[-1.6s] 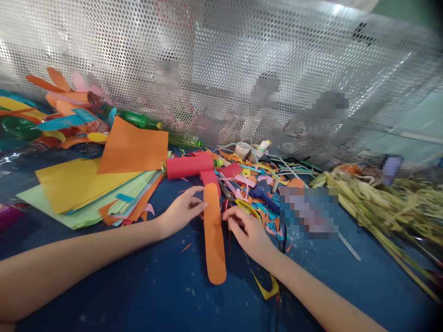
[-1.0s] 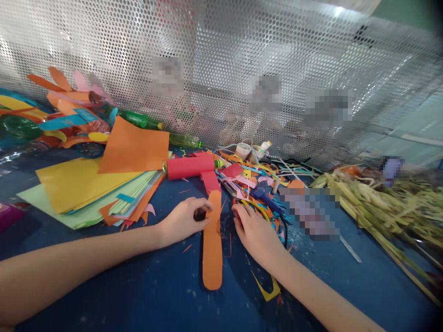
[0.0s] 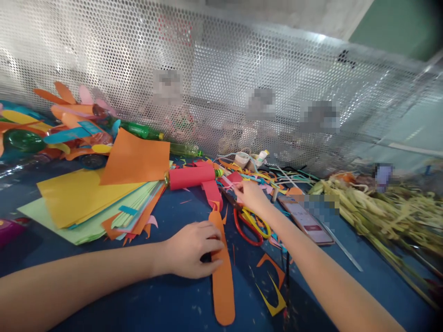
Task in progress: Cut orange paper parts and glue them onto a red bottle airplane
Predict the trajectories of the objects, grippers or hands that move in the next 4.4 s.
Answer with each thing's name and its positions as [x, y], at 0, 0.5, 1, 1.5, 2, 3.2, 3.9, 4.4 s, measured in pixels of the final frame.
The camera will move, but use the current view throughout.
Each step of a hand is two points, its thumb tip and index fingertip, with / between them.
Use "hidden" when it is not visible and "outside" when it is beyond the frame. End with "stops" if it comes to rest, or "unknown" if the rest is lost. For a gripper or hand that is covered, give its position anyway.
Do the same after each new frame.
orange rounded paper strip: [221, 267] [218, 274] [218, 274] [218, 274] [218, 274] [225, 280] stops
pink pen: [230, 185] [235, 212] [237, 238] [233, 235] [236, 229] [233, 238] stops
left hand: [219, 261]/[223, 254] [215, 227]/[213, 218] [222, 240]/[223, 247] [223, 239]/[222, 247] [222, 238]/[213, 237] [231, 305]/[221, 260] stops
right hand: [236, 187]/[239, 191] [244, 203]/[243, 206] [224, 230]/[230, 237] [226, 228]/[233, 237] [241, 220]/[242, 228] [222, 231]/[229, 239] [220, 230]/[227, 238] [223, 229]/[232, 237]

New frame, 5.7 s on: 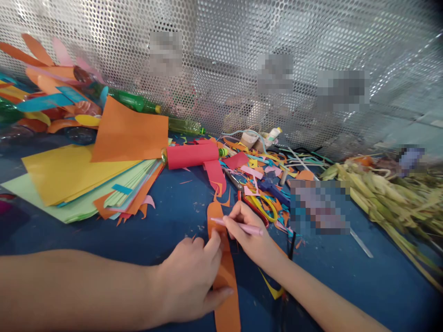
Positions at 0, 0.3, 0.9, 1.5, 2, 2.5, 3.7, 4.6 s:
orange rounded paper strip: [226, 267] [225, 267] [225, 267] [225, 267] [231, 279] [203, 264] [229, 259] [230, 260]
pink pen: [237, 226] [237, 227] [240, 223] [253, 222] [259, 215] [260, 213] [247, 218] [238, 221]
left hand: [228, 289]/[220, 247] [228, 292]/[219, 248] [229, 290]/[220, 244] [230, 292]/[219, 246] outside/[232, 268] [212, 315]/[227, 284] [233, 293]/[222, 251] [232, 298]/[224, 249]
right hand: [225, 217]/[233, 225] [225, 217]/[233, 225] [229, 214]/[238, 223] [242, 209]/[250, 221] [251, 200]/[248, 208] [255, 201]/[251, 208] [237, 209]/[235, 210] [226, 215]/[231, 223]

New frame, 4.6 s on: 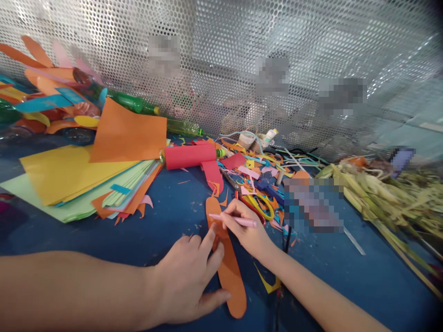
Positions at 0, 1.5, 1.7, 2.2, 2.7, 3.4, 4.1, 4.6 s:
pink pen: [234, 219] [238, 221] [240, 221] [243, 222] [255, 212] [241, 212] [233, 217] [230, 214]
left hand: [228, 293]/[221, 247] [227, 293]/[220, 248] [227, 293]/[221, 249] [226, 293]/[221, 247] [224, 269]/[224, 238] [211, 213]/[215, 200] [208, 220]/[215, 218] [208, 221]/[219, 214]
right hand: [222, 214]/[227, 221] [226, 212]/[234, 221] [229, 212]/[237, 221] [232, 213]/[240, 221] [242, 202]/[244, 207] [244, 201]/[249, 217] [227, 204]/[236, 217] [223, 204]/[229, 216]

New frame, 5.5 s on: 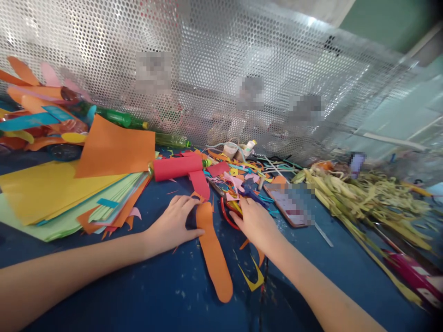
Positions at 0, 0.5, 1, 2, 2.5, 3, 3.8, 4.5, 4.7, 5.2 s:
orange rounded paper strip: [213, 252] [206, 224] [192, 228] [187, 240] [189, 234] [186, 225] [183, 214] [176, 194] [155, 205] [157, 208]
red and yellow handled scissors: [229, 204] [238, 199] [231, 216] [226, 222] [225, 220] [228, 219] [228, 216] [232, 223] [220, 234] [220, 236]
left hand: [202, 230]/[202, 205] [200, 206]/[203, 201] [198, 193]/[207, 195] [198, 194]/[207, 202] [198, 193]/[207, 203] [195, 191]/[203, 198] [191, 189]/[191, 188] [203, 225]/[206, 210] [192, 198]/[200, 210] [195, 204]/[204, 216]
right hand: [234, 209]/[238, 205] [225, 204]/[230, 207] [224, 210]/[231, 229] [219, 225]/[223, 237] [218, 225]/[230, 238] [216, 224]/[232, 236] [215, 220]/[234, 231] [244, 232]/[226, 247] [226, 244]/[220, 254] [218, 249]/[205, 247]

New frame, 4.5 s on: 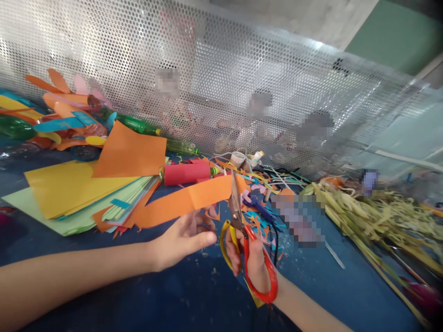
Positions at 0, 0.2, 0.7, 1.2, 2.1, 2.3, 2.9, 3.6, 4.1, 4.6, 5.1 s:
orange rounded paper strip: [188, 200] [169, 209] [170, 212] [171, 212] [173, 201] [173, 193] [170, 185] [180, 177] [188, 176] [218, 237] [202, 231]
red and yellow handled scissors: [241, 232] [229, 242] [230, 245] [230, 242] [232, 238] [231, 235] [231, 232] [230, 232] [238, 221] [251, 217] [237, 229]
left hand: [215, 232]/[216, 218] [204, 205]/[210, 218] [207, 211]/[214, 223] [208, 213]/[214, 224] [203, 207]/[208, 219] [201, 203]/[202, 216] [199, 194]/[203, 207] [194, 188]/[201, 191] [201, 194]/[205, 199] [220, 235]/[217, 250] [209, 203]/[210, 211]
right hand: [254, 242]/[234, 257] [236, 253]/[228, 263] [229, 256]/[214, 254] [232, 253]/[216, 256] [233, 244]/[229, 256] [232, 242]/[235, 259] [230, 236]/[235, 253] [223, 237]/[239, 252] [235, 216]/[234, 238] [224, 224]/[237, 226] [237, 227]/[224, 254]

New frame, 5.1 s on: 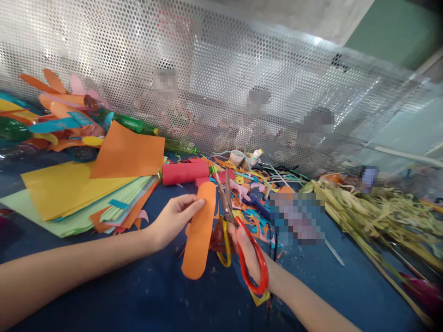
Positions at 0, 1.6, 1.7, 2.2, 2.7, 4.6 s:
orange rounded paper strip: [200, 231] [205, 242] [203, 240] [195, 236] [184, 226] [173, 211]
red and yellow handled scissors: [235, 228] [229, 237] [229, 235] [229, 233] [231, 228] [228, 239]
left hand: [206, 202]/[208, 210] [206, 203]/[209, 212] [206, 203]/[208, 210] [203, 199]/[206, 205] [201, 194]/[203, 202] [201, 205]/[209, 219]
right hand: [234, 226]/[222, 253] [224, 248]/[229, 258] [225, 246]/[229, 255] [224, 242]/[233, 253] [223, 237]/[239, 248] [231, 251]/[221, 257]

